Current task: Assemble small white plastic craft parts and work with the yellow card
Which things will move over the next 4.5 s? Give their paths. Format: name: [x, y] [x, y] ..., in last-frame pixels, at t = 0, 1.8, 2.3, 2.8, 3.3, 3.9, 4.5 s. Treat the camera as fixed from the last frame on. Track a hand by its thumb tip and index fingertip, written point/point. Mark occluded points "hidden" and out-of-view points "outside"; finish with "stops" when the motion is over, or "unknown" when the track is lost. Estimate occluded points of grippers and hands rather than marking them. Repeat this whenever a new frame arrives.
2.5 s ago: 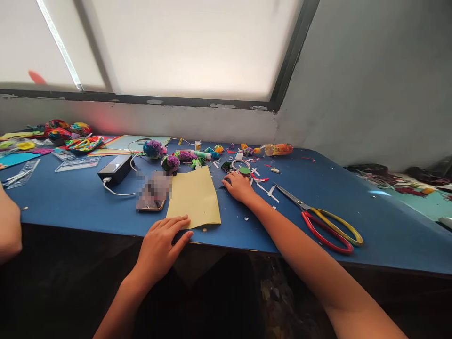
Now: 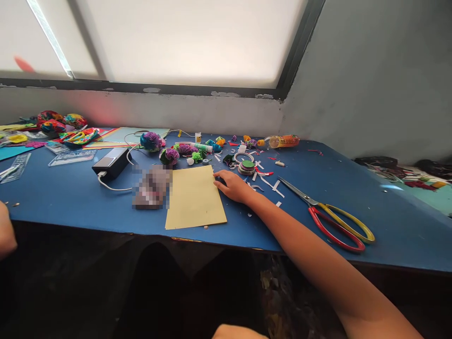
folded yellow card: [195, 198] [195, 198] [195, 198] [195, 198] [195, 198] [199, 229] [240, 245]

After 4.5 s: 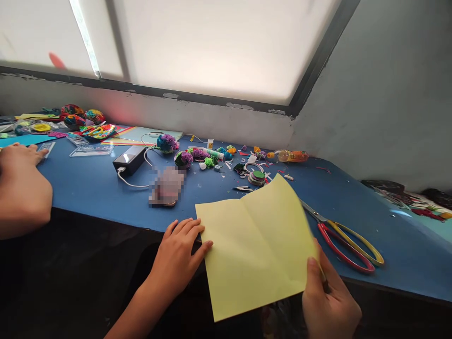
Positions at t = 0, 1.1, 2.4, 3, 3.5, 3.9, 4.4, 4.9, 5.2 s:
folded yellow card: [256, 250] [257, 240] [271, 267] [216, 288] [217, 304] [215, 310] [214, 305] [222, 292] [227, 279]
left hand: [207, 240]/[206, 230] [196, 257]/[197, 271] [211, 314]/[218, 288] [200, 281]/[211, 274] [196, 312]/[209, 301] [192, 302]/[208, 303] [192, 286]/[210, 287] [203, 298]/[190, 255] [211, 313]/[192, 257]
right hand: [309, 261]/[312, 247] [308, 265]/[306, 252] [324, 310]/[333, 284] [277, 314]/[262, 294] [258, 305]/[251, 304] [253, 312]/[245, 308] [254, 305]/[245, 299] [259, 316]/[252, 304] [261, 324]/[248, 317]

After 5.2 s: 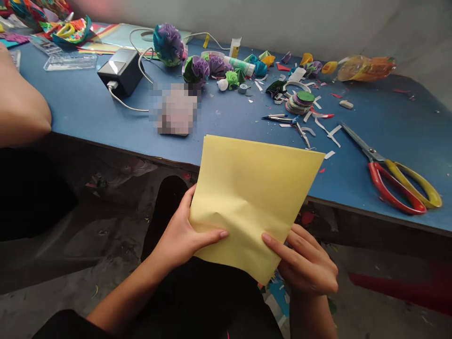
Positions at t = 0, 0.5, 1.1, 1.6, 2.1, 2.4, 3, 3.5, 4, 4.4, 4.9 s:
folded yellow card: [249, 205] [242, 215] [239, 218] [232, 219] [232, 204] [243, 204] [230, 165] [240, 151] [235, 139] [246, 148] [234, 175]
left hand: [227, 229]/[204, 185] [227, 231]/[213, 195] [223, 228]/[216, 202] [229, 229]/[224, 215] [237, 226]/[238, 214] [244, 228]/[250, 217] [244, 234]/[251, 222] [243, 231]/[252, 219] [246, 237]/[257, 224] [253, 237]/[263, 224] [262, 248]/[264, 232]
right hand: [273, 238]/[266, 236] [269, 232]/[270, 222] [266, 232]/[268, 223] [276, 246]/[274, 240] [271, 262]/[265, 249] [275, 242]/[271, 233] [278, 243]/[271, 238] [280, 240]/[276, 239] [283, 245]/[278, 241] [284, 237]/[279, 238] [266, 255]/[275, 255]

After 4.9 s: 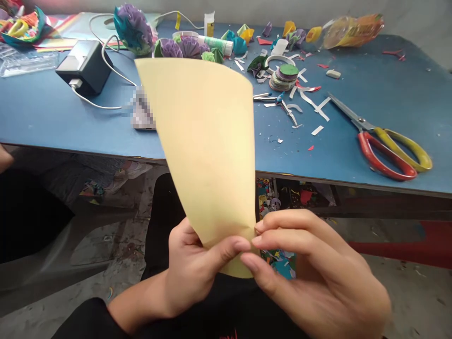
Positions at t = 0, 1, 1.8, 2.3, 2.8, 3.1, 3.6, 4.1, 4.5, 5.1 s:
folded yellow card: [210, 168] [228, 123] [246, 151] stops
left hand: [244, 241]/[243, 224] [237, 166]/[227, 151] [242, 204]/[249, 200] [244, 208]/[258, 198] [242, 215]/[258, 201] [251, 218]/[266, 205] [248, 214]/[261, 204] [249, 219]/[252, 208] [245, 226]/[255, 220] [246, 228]/[245, 223]
right hand: [250, 247]/[255, 247] [258, 186]/[259, 176] [249, 207]/[249, 210] [254, 207]/[258, 207] [261, 203]/[261, 198] [263, 202]/[262, 207] [288, 209]/[287, 225] [392, 190]/[381, 188] [250, 232]/[256, 222] [245, 234]/[251, 226]

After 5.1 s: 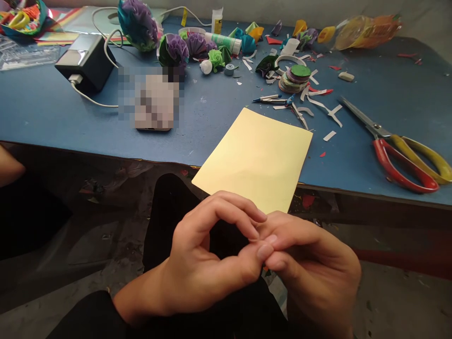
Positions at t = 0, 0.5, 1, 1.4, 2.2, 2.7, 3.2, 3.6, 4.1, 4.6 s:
left hand: [258, 247]/[261, 245] [267, 252]/[258, 249] [269, 258]/[257, 251] [268, 259]/[264, 253] [264, 248]/[260, 245] [264, 255]/[256, 258] [265, 273]/[253, 270] [263, 275]/[253, 273] [264, 287]/[255, 280] [258, 279]/[251, 278]
right hand: [259, 256]/[267, 249] [257, 259]/[265, 249] [261, 262]/[271, 255] [261, 261]/[270, 255] [262, 261]/[275, 251] [264, 263]/[272, 254] [265, 261]/[265, 269] [262, 263]/[267, 273] unknown

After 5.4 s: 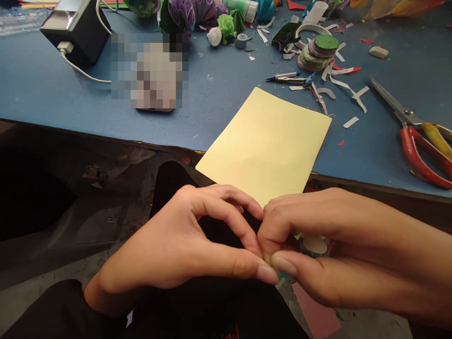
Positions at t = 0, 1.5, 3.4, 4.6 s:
left hand: [271, 275]/[265, 266] [272, 287]/[250, 256] [274, 276]/[255, 254] [266, 231]/[257, 230]
right hand: [269, 255]/[275, 272] [277, 278]/[273, 284] unknown

